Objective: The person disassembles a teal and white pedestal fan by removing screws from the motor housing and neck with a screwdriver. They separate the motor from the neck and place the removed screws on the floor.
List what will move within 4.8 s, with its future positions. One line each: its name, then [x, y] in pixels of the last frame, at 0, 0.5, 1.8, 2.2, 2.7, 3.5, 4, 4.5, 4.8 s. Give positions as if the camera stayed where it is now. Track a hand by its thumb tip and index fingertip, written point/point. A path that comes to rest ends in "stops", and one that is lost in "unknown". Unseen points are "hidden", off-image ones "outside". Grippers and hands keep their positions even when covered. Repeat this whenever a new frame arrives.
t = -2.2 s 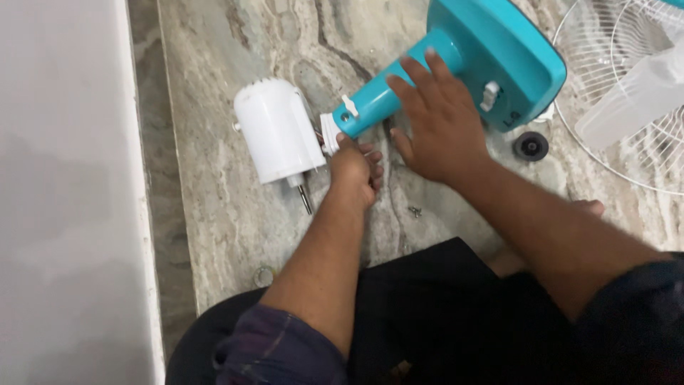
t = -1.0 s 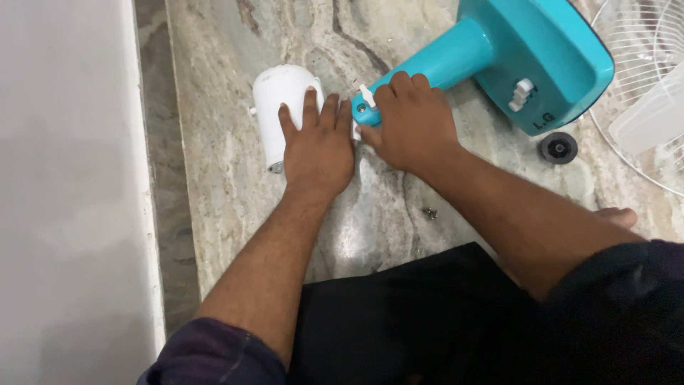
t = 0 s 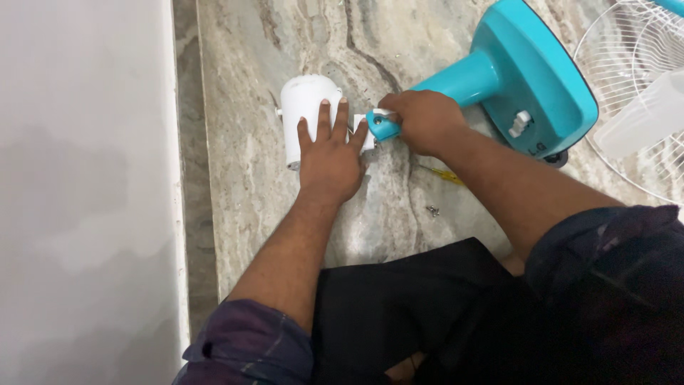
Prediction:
left hand: [362, 163]/[364, 122] [352, 149]/[363, 122] [360, 124]/[330, 91] [344, 143]/[302, 90] [343, 144]/[302, 92] stops
right hand: [399, 120]/[385, 109] [398, 120]/[374, 92] [377, 140]/[382, 121] [379, 122]/[391, 100] [381, 125]/[375, 117] [389, 122]/[379, 118] [392, 123]/[378, 122] [378, 123]/[373, 112] [396, 117]/[377, 123]

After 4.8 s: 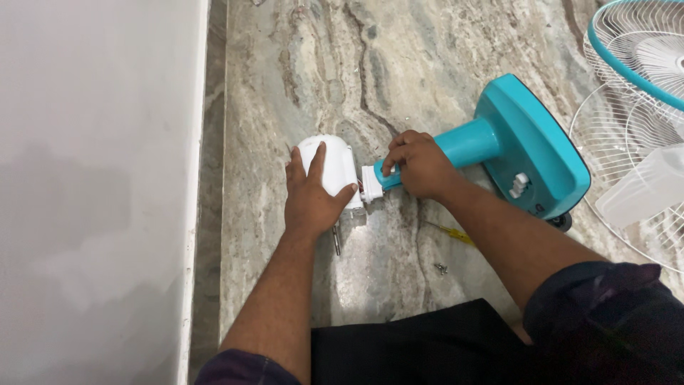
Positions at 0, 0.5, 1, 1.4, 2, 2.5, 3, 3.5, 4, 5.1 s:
teal fan stand with white motor: [449, 149] [450, 147] [450, 148] [448, 150] [449, 153] [447, 154] [447, 152] [444, 152] [439, 159] [439, 156]
white wing-knob bolt: [391, 169] [390, 159] [388, 160] [390, 165] [387, 166] [388, 166] [389, 166] [384, 171] [408, 221] [412, 246]
left hand: [356, 190]/[320, 145] [355, 189]/[318, 142] [355, 191]/[318, 144] [355, 193]/[318, 146] [354, 195]/[318, 148] [355, 195]/[318, 148] [354, 195]/[317, 148] [353, 195]/[316, 148] [353, 195]/[316, 148] [348, 226]/[312, 146]
right hand: [404, 168]/[387, 172] [388, 171]/[389, 159] [386, 175]/[393, 156] [399, 163]/[394, 157] [391, 172]/[383, 160] [387, 179]/[378, 165] [379, 177]/[384, 166] [400, 175]/[383, 169] [416, 228]/[407, 216] [520, 162]/[526, 142]

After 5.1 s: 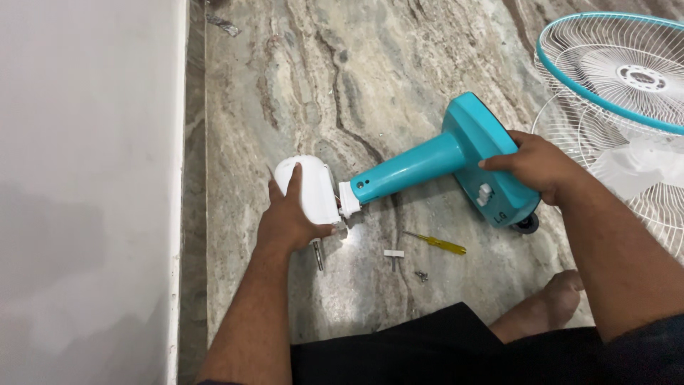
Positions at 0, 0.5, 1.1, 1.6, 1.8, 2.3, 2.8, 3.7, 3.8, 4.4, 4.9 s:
teal fan stand with white motor: [413, 166] [400, 150] [400, 149] [400, 148] [398, 151] [400, 155] [405, 172] [410, 169] stops
yellow screwdriver: [438, 243] [438, 243] [438, 243] [419, 235] [417, 237] [412, 179] [419, 171] [403, 176] [403, 172] [380, 172] [369, 183]
left hand: [331, 237]/[292, 163] [303, 197]/[269, 172] [304, 206]/[281, 197] [322, 199]/[281, 163] [332, 213]/[314, 180] [352, 223]/[337, 200] [347, 223]/[328, 171] [376, 223]/[362, 191] [377, 232]/[359, 195] [369, 231]/[360, 192] [367, 231]/[359, 196]
right hand: [485, 167]/[491, 148] [463, 167]/[470, 138] [469, 157]/[488, 121] [431, 254]/[430, 230] [427, 246]/[426, 234] [425, 192]/[417, 176] [429, 188]/[423, 179] [398, 188]/[407, 164] [398, 183]/[417, 145] [372, 184]/[381, 149] [360, 194]/[364, 163]

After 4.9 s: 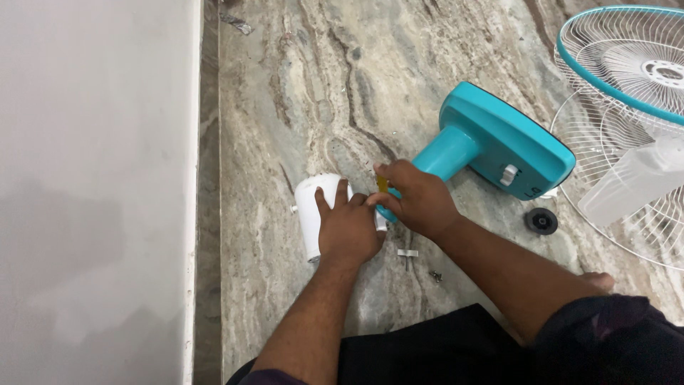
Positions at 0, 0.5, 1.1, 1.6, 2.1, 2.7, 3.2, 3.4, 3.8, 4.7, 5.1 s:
yellow screwdriver: [383, 187] [383, 184] [385, 189] [379, 199] [374, 199] [366, 199] [367, 201] [370, 200] [369, 203] [360, 197] [358, 198]
left hand: [380, 235]/[372, 199] [379, 237]/[370, 198] [384, 202]/[375, 158] [380, 196]/[383, 183] [390, 196]/[372, 193] [375, 199]/[369, 178] [380, 201]/[368, 181] [378, 200]/[371, 180] [369, 194]/[364, 186] [352, 191]/[352, 172] [352, 191]/[345, 177]
right hand: [373, 198]/[378, 167] [371, 190]/[375, 171] [382, 197]/[387, 186] [403, 224]/[390, 174] [413, 217]/[394, 175] [412, 217]/[394, 175] [412, 218]/[394, 175] [412, 218]/[394, 175] [409, 215]/[402, 165] [400, 222]/[387, 209] [403, 223]/[391, 213]

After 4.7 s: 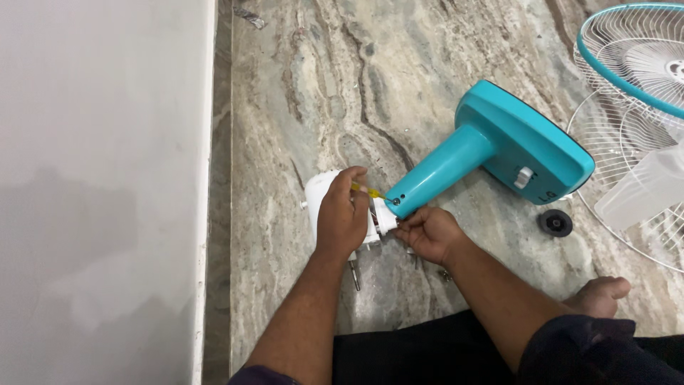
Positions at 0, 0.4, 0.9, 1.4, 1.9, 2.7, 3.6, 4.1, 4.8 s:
left hand: [363, 186]/[363, 167] [363, 186]/[356, 172] [358, 187]/[354, 171] [355, 188]/[352, 170] [365, 182]/[354, 184] [360, 183]/[359, 173] [374, 189]/[363, 179] [369, 184]/[365, 165] [361, 180]/[356, 177]

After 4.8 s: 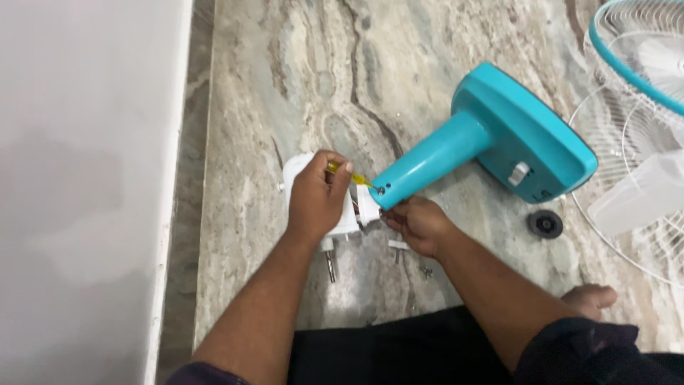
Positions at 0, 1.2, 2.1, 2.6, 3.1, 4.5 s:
left hand: [350, 166]/[345, 163] [347, 178]/[336, 150] [349, 171]/[338, 177] [351, 170]/[339, 170] [358, 175]/[346, 169] [346, 169]/[337, 164]
right hand: [391, 204]/[383, 198] [392, 202]/[383, 199] [390, 204]/[381, 201] [386, 220]/[377, 204] [388, 220]/[380, 207] [407, 210]/[402, 204]

